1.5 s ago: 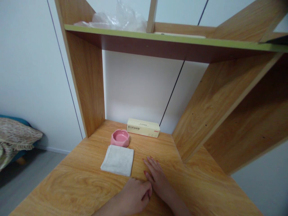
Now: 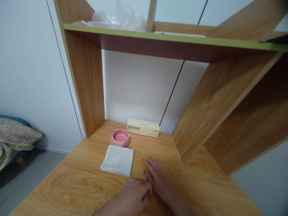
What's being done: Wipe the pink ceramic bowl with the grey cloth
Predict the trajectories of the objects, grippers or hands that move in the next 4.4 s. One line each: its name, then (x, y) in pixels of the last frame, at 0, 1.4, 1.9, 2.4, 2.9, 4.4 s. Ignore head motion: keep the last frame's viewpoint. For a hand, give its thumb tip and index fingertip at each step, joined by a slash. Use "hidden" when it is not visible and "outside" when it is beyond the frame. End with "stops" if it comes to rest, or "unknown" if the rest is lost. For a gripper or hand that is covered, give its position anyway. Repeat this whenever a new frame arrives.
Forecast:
right hand: (146, 172)/(144, 161) (146, 172)/(144, 161) (146, 172)/(144, 161) (146, 172)/(144, 161) (146, 172)/(144, 162) (134, 172)/(129, 162)

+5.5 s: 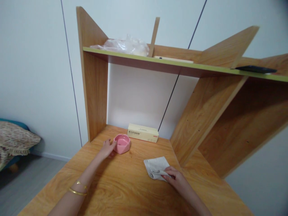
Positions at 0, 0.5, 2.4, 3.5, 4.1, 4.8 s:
pink ceramic bowl: (122, 144) (121, 144) (139, 157) (140, 160) (144, 157) (142, 158)
left hand: (116, 141)/(111, 140) (120, 142)/(117, 141) (142, 163)/(138, 147) (142, 168)/(141, 148) (147, 171)/(136, 147) (144, 169)/(137, 151)
right hand: (162, 175)/(162, 180) (167, 177)/(161, 172) (144, 159)/(148, 152) (150, 155)/(154, 146) (153, 159)/(153, 153) (152, 159)/(157, 152)

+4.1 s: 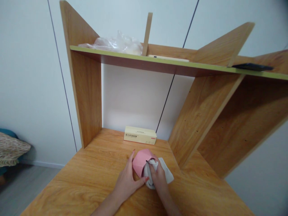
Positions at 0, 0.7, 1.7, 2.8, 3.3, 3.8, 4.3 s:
grey cloth: (155, 173) (154, 174) (161, 169) (158, 174) (156, 177) stops
left hand: (145, 178)/(133, 152) (142, 176)/(134, 157) (142, 180)/(139, 157) (143, 178)/(137, 159) (146, 180)/(134, 154) (143, 179)/(137, 158) (145, 179)/(134, 154)
right hand: (152, 163)/(152, 157) (151, 164)/(155, 156) (154, 168)/(153, 150) (153, 165)/(155, 151) (154, 164)/(155, 154) (154, 165)/(160, 152) (153, 165)/(157, 154)

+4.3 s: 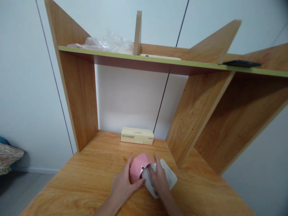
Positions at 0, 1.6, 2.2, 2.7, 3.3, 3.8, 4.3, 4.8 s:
pink ceramic bowl: (140, 167) (139, 168) (141, 172) (139, 166) (141, 172) (138, 166) (141, 173) (138, 164)
grey cloth: (155, 178) (152, 181) (155, 182) (153, 186) (154, 186) (153, 188) (154, 186) (152, 188)
left hand: (142, 180)/(131, 156) (140, 182)/(134, 160) (143, 184)/(136, 160) (141, 180)/(131, 155) (143, 185)/(135, 158) (140, 179)/(130, 156) (142, 187)/(136, 158) (141, 178)/(130, 154)
right hand: (151, 165)/(154, 153) (150, 166)/(155, 154) (153, 168)/(155, 153) (145, 165)/(148, 155) (152, 170)/(151, 153) (145, 166)/(147, 156) (151, 169)/(152, 152) (147, 165)/(149, 153)

